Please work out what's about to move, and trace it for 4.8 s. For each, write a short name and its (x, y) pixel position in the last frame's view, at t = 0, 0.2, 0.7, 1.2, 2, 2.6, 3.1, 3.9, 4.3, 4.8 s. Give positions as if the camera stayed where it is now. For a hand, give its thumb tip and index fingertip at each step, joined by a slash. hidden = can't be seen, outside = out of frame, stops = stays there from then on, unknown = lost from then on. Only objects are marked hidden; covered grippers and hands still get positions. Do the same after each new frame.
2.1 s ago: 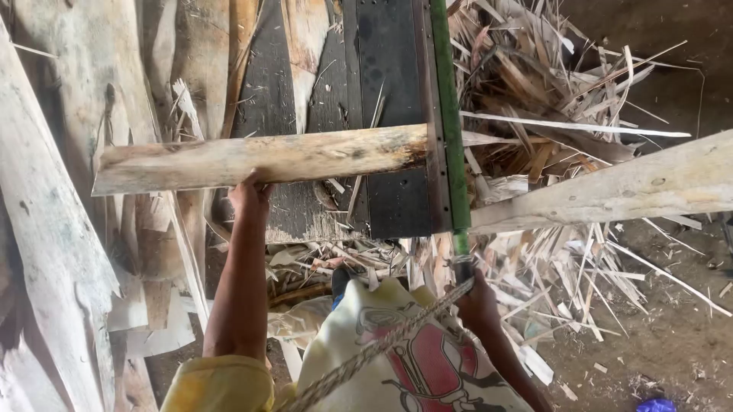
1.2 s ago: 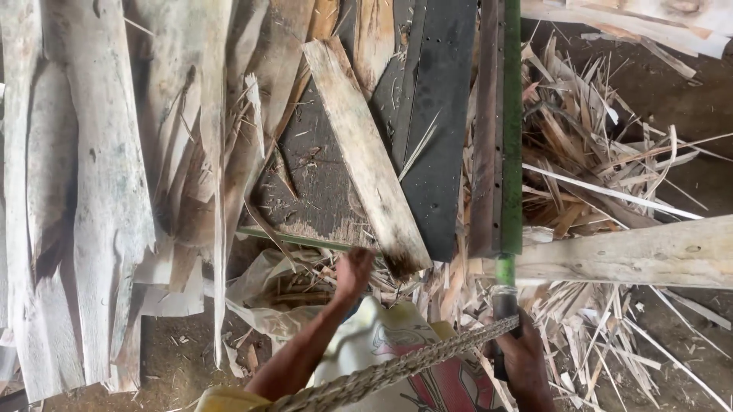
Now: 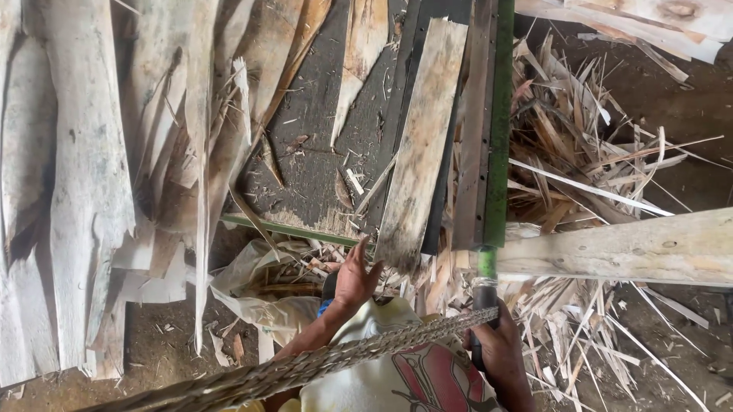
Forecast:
long rectangular veneer strip with a dark end: (421, 143) (420, 139) (429, 126) (434, 111) (431, 109) (425, 113) (425, 139) (372, 180) (197, 158) outside
green cutter blade lever with black handle: (490, 126) (485, 124) (490, 121) (485, 120) (485, 120) (465, 122) (475, 119) stops
left hand: (383, 262)/(364, 233) (382, 258)/(369, 237) (395, 236)/(393, 219) (396, 221)/(398, 194) (399, 210)/(399, 184) (390, 211)/(393, 190) (394, 235)/(390, 225) (358, 259)/(359, 244) (262, 261)/(264, 251) (58, 335)/(65, 316)
right hand: (473, 317)/(471, 302) (470, 311)/(468, 299) (472, 314)/(477, 291) (468, 313)/(481, 282) (475, 301)/(490, 278) (442, 300)/(456, 288) (449, 312)/(458, 299) (399, 322)/(413, 284) (326, 294)/(329, 304) (278, 297)/(275, 297)

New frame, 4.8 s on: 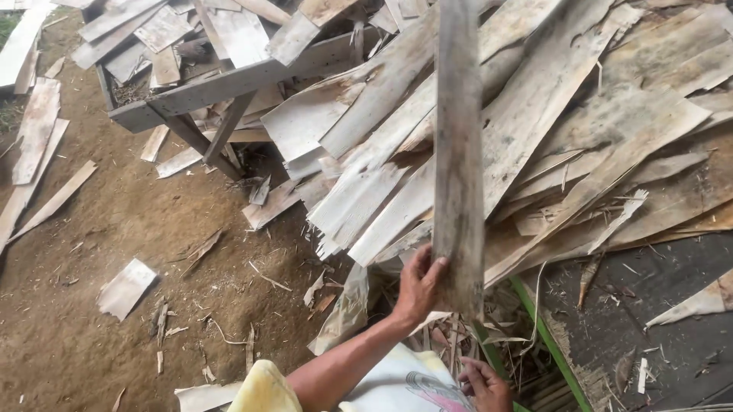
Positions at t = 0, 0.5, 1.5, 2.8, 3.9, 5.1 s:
long rectangular veneer strip with a dark end: (458, 149) outside outside outside outside hidden
pale forked veneer sheet: (630, 132) (630, 132) (630, 132) (676, 193) (708, 204) outside
left hand: (447, 261)/(448, 250) (411, 189)/(395, 159) (424, 270)/(423, 237) (472, 372)/(488, 372) (467, 239)/(473, 216) outside
right hand: (469, 366)/(461, 360) (441, 337)/(437, 332) (471, 241)/(480, 240) (500, 338)/(539, 333) (593, 374)/(636, 358) outside

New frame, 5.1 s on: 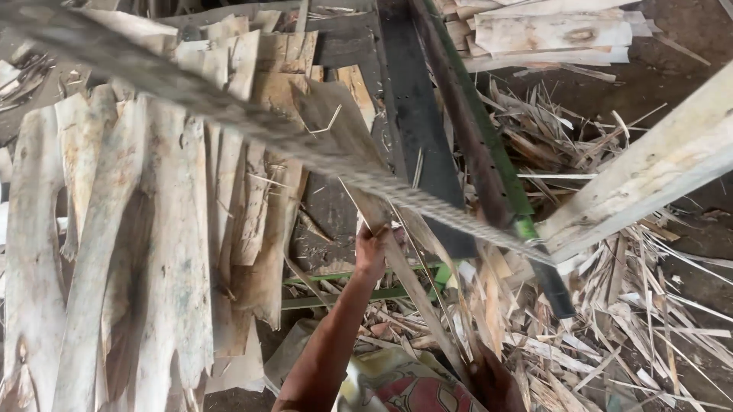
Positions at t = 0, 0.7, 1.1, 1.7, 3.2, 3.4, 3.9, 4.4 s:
pale forked veneer sheet: (349, 143) (432, 118) (428, 117) (428, 118) (417, 108) (411, 117) (419, 149) (413, 134)
green cutter blade lever with black handle: (472, 120) (472, 120) (493, 117) (492, 106) (491, 106) (496, 104) (495, 124) (503, 142)
left hand: (388, 227)/(384, 216) (445, 209)/(433, 189) (410, 184)/(406, 167) (412, 187)/(406, 169) (423, 168)/(420, 166) (432, 177)/(427, 174) (437, 230)/(428, 229) (429, 159)/(415, 169)
right hand: (473, 368)/(480, 344) (524, 290)/(521, 285) (579, 229)/(547, 234) (546, 240)/(557, 202) (527, 248)/(535, 231) (531, 244)/(535, 227) (532, 303)/(535, 303) (568, 291)/(573, 299)

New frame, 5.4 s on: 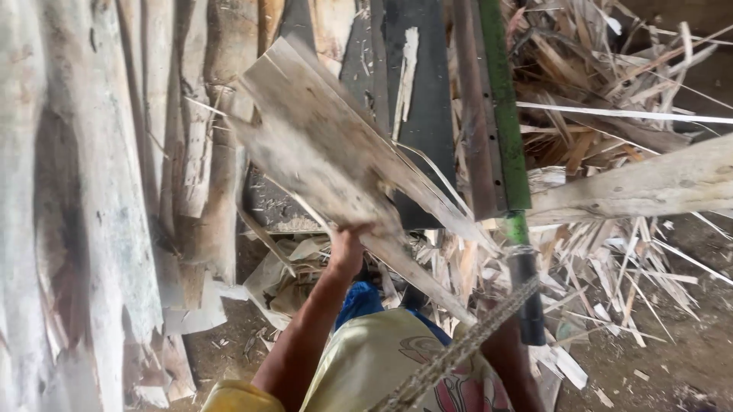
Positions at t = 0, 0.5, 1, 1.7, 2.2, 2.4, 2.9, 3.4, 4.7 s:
pale forked veneer sheet: (326, 154) (283, 205) (280, 222) (339, 276) (285, 275) (256, 275) (185, 320) (190, 246) (331, 169)
green cutter blade lever with black handle: (490, 97) (490, 97) (490, 97) (490, 97) (490, 97) (490, 97) (469, 108) stops
narrow pale veneer strip: hidden (315, 143) (356, 146) (382, 195) (554, 393) (574, 293) hidden hidden hidden
left hand: (361, 232)/(367, 222) (325, 273)/(326, 264) (206, 235)/(198, 231) (296, 260)/(296, 247) (199, 254)/(193, 257) (153, 246)/(143, 259) (65, 277)/(92, 260) (40, 206)/(66, 194) (246, 158)/(250, 161)
right hand: (484, 318)/(489, 301) (383, 232)/(391, 229) (392, 246)/(397, 262) (435, 288)/(430, 287) (562, 304)/(558, 299) (587, 327)/(629, 301) (455, 306)/(458, 286) (471, 296)/(471, 291) (548, 302)/(524, 254)

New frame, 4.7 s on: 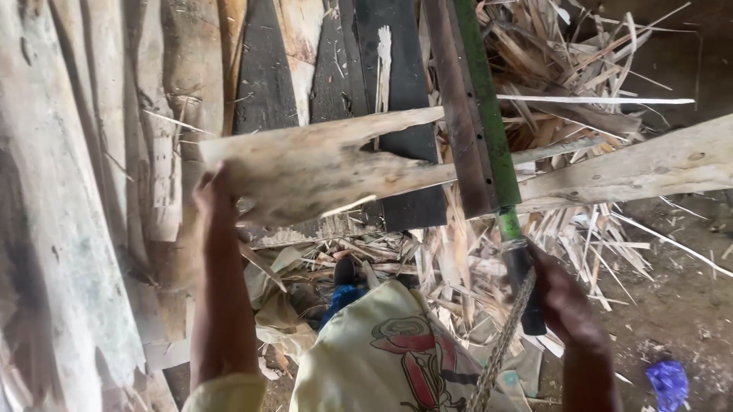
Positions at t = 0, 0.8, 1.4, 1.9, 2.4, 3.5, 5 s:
pale forked veneer sheet: (315, 169) (378, 141) (345, 139) (392, 144) (396, 129) (383, 154) hidden
green cutter blade lever with black handle: (472, 97) (483, 69) (458, 80) (467, 79) (467, 88) (452, 86) (519, 46)
left hand: (222, 165)/(227, 168) (310, 133)/(309, 146) (292, 148)/(294, 151) (375, 195)/(368, 189) (381, 182)/(373, 175) (379, 205)/(372, 189) (211, 303)/(207, 281)
right hand: (555, 287)/(523, 241) (530, 278)/(535, 234) (485, 273)/(494, 245) (489, 276)/(501, 253) (506, 278)/(514, 246) (492, 280)/(495, 262) (328, 304)/(328, 292)

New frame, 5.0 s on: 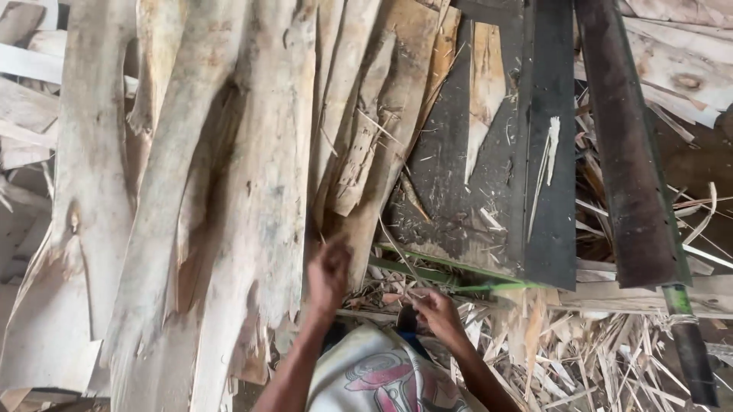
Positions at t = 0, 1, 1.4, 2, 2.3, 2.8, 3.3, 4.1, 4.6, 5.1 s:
tapered orange-tan veneer piece: (486, 89) (471, 89) (497, 153) (534, 226) (589, 218) (637, 198) (613, 193) (597, 173) (596, 165) (593, 165)
green cutter blade lever with black handle: (628, 143) (628, 143) (628, 143) (628, 143) (628, 143) (628, 143) (628, 143) (627, 165) (606, 170) (615, 173)
left hand: (348, 253)/(345, 236) (354, 301)/(354, 294) (385, 300)/(387, 293) (488, 259)/(480, 257) (509, 255)/(503, 254) (550, 263)/(546, 265) (529, 250)/(527, 249) (538, 220)/(535, 223) (545, 213)/(534, 221) (542, 210)/(533, 218)
right hand: (416, 301)/(414, 293) (465, 185)/(469, 186) (492, 260)/(490, 259) (499, 357)/(495, 355) (520, 358)/(516, 358) (559, 362)/(552, 360) (551, 347)/(541, 342) (712, 318)/(655, 312) (611, 327)/(625, 302) (635, 324)/(641, 301)

